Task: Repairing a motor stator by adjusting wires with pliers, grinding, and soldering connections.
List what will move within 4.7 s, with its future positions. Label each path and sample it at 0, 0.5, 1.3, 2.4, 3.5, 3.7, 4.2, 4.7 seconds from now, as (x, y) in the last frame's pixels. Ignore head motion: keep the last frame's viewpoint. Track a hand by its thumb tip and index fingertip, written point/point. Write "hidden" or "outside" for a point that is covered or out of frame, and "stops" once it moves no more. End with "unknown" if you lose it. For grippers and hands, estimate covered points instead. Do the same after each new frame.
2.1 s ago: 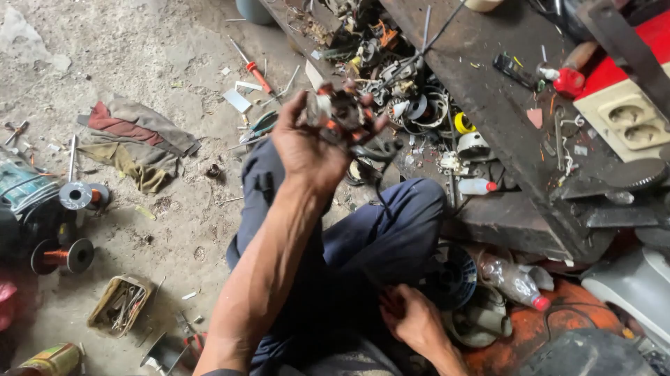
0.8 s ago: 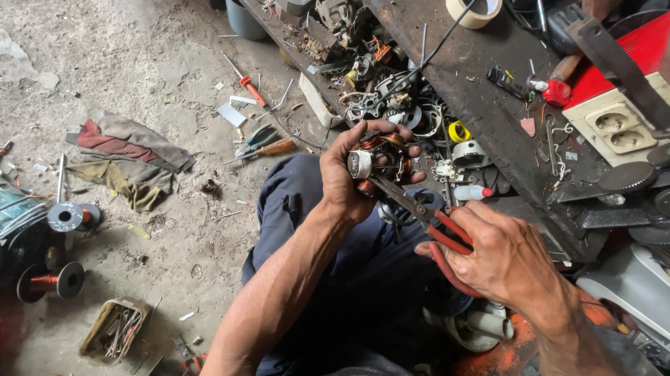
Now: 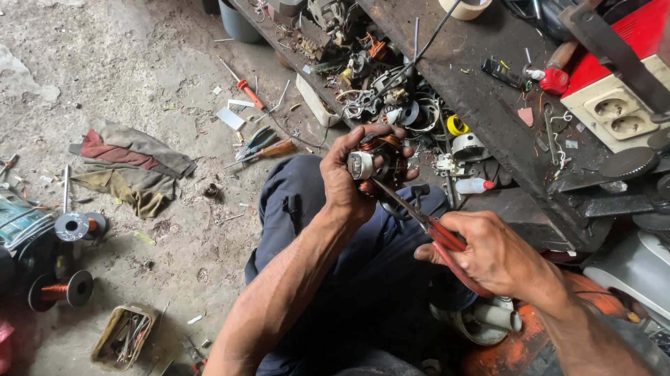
copper-wound motor stator: (376, 164) (379, 167) (374, 156) (396, 164) (397, 168) (403, 172) (420, 179) (419, 180)
red-handled scissors: (429, 227) (435, 231) (389, 296) stops
left hand: (358, 130)/(383, 127) (362, 130)/(389, 132) (333, 114)/(399, 120) (370, 125)/(416, 135) (371, 126)/(424, 137) (393, 135)/(432, 138) (423, 166)/(434, 161) (419, 185)/(428, 159)
right hand: (423, 257)/(460, 255) (429, 252)/(449, 265) (406, 318)/(402, 309) (400, 182)/(402, 170) (402, 179)/(403, 173) (414, 174)/(414, 171) (435, 161)/(435, 165) (443, 170)/(436, 172)

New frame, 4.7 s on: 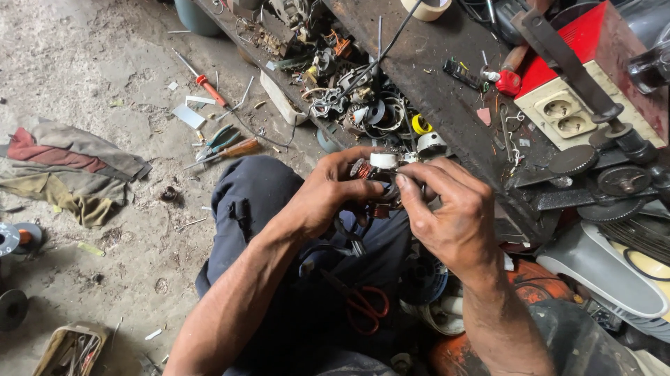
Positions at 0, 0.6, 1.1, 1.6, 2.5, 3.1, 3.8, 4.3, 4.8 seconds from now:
copper-wound motor stator: (381, 183) (379, 192) (375, 212) (387, 198) (391, 184) (389, 189) (389, 192) stops
left hand: (381, 188)/(389, 161) (378, 192)/(386, 171) (380, 207)/(378, 210) (380, 169)/(396, 175) (402, 192)/(408, 152) (399, 199)/(405, 164) (400, 202)/(405, 169) (398, 202)/(404, 171) (395, 209)/(405, 176)
right hand: (403, 173)/(396, 175) (397, 167)/(393, 167) (379, 175)/(380, 176) (430, 184)/(434, 167) (409, 197)/(406, 192) (418, 192)/(418, 193) (420, 187)/(418, 190) stops

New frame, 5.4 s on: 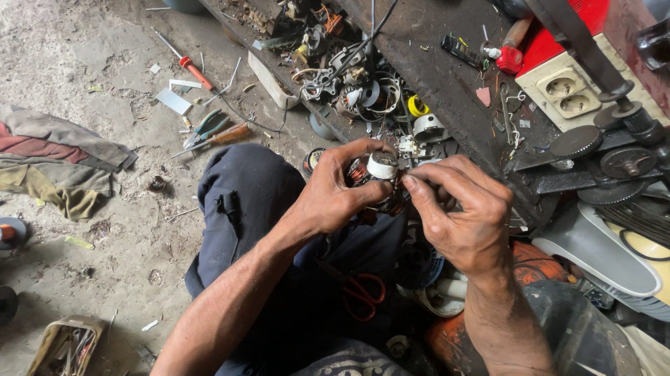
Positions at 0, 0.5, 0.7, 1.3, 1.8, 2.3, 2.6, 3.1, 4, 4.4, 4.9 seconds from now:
copper-wound motor stator: (377, 182) (378, 185) (375, 190) (376, 209) (380, 203) (381, 204) stops
thin metal saw blade: hidden hidden hidden hidden hidden hidden hidden hidden (464, 121) (520, 214) (502, 212)
left hand: (387, 196)/(395, 161) (384, 196)/(397, 165) (383, 199)/(393, 174) (385, 205)/(390, 194) (385, 202)/(395, 184) (392, 204)/(397, 187) (394, 212)/(398, 192) (395, 212)/(400, 192) (385, 206)/(397, 186) (388, 208)/(399, 188) (389, 210)/(398, 195)
right hand: (413, 173)/(408, 176) (414, 168)/(406, 174) (407, 168)/(404, 170) (398, 179)/(401, 182) (411, 197)/(407, 199) (413, 194)/(412, 195) (415, 191)/(414, 194) (414, 193)/(413, 196) (469, 126)/(467, 122) (496, 219)/(504, 194) (443, 219)/(453, 208)

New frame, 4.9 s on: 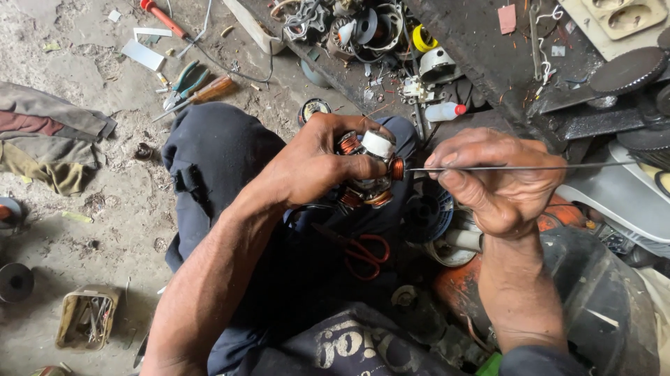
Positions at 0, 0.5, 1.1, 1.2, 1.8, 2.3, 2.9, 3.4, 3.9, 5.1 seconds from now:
copper-wound motor stator: (368, 169) (369, 174) (369, 180) (370, 180) (366, 180) (369, 183) (366, 184) (381, 157) (421, 71) outside
thin metal saw blade: (518, 167) (500, 174) (495, 178) (497, 181) (476, 154) (460, 152) (449, 144) (513, 54) hidden hidden
left hand: (377, 172)/(390, 151) (374, 177)/(390, 158) (376, 181)/(391, 160) (375, 182)/(391, 161) (372, 182)/(391, 158) (371, 187)/(394, 163) (374, 186)/(390, 161) (369, 179)/(393, 130) (415, 117)/(398, 40) (396, 101)/(378, 37)
right hand: (443, 179)/(455, 165) (424, 176)/(433, 164) (425, 178)/(430, 167) (425, 178)/(434, 168) (449, 162)/(428, 136) (406, 174)/(412, 171) (404, 163)/(412, 173) (498, 68)/(509, 32) (428, 116)/(437, 77) outside

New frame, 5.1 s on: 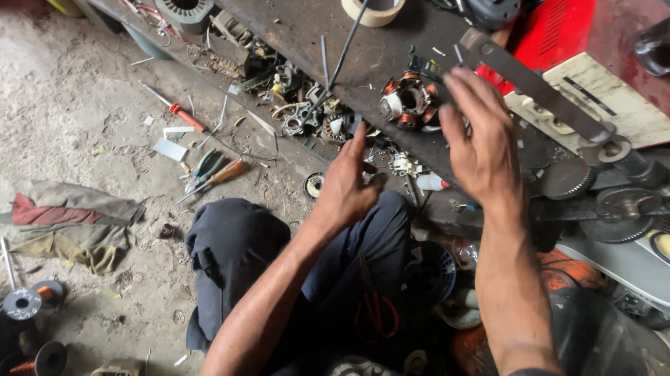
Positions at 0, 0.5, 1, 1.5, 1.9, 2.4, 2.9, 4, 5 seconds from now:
orange-handled soldering iron: (176, 109) (176, 109) (147, 126) (166, 134) (274, 120) (587, 276) (623, 375) (484, 183) (494, 224)
blue solder wire spool: hidden hidden outside outside outside outside outside (403, 197) (376, 163)
left hand: (385, 181)/(363, 128) (309, 214)/(300, 199) unknown
right hand: (441, 111)/(441, 82) (286, 210)/(278, 195) (178, 142)/(183, 134) (192, 143)/(191, 138) (294, 153)/(289, 129) (568, 297)/(570, 244) (603, 375)/(609, 357) (444, 193)/(461, 216) (493, 251)/(481, 245)

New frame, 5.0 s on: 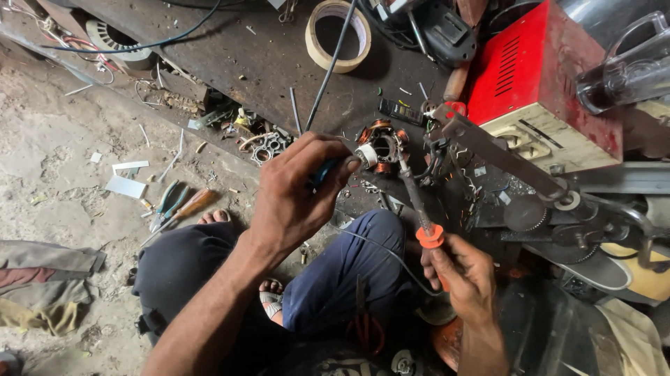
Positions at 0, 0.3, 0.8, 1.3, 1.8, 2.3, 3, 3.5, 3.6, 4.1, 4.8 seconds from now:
orange-handled soldering iron: (430, 236) (427, 241) (428, 244) (428, 245) (428, 246) (428, 246) (439, 242) (450, 216) (449, 214) (452, 205) (451, 206)
blue solder wire spool: (326, 172) (328, 181) (331, 182) (331, 183) (331, 183) (331, 184) (327, 176) (292, 147) (305, 154) (321, 164) (333, 171)
left hand: (357, 166)/(351, 162) (363, 170)/(355, 172) (366, 176)/(363, 170) (365, 175)/(360, 172) (364, 174)/(358, 173) (363, 175)/(357, 176) (350, 161)/(346, 167) (311, 129)/(307, 139) (322, 136)/(316, 144) (337, 149)/(331, 156) (345, 159)/(340, 160)
right hand: (434, 252)/(424, 246) (436, 256)/(420, 248) (438, 258)/(419, 249) (439, 258)/(419, 249) (438, 262)/(419, 254) (439, 262)/(419, 255) (446, 258)/(430, 245) (456, 236)/(460, 218) (456, 232)/(459, 214) (461, 220)/(462, 203) (461, 222)/(464, 203)

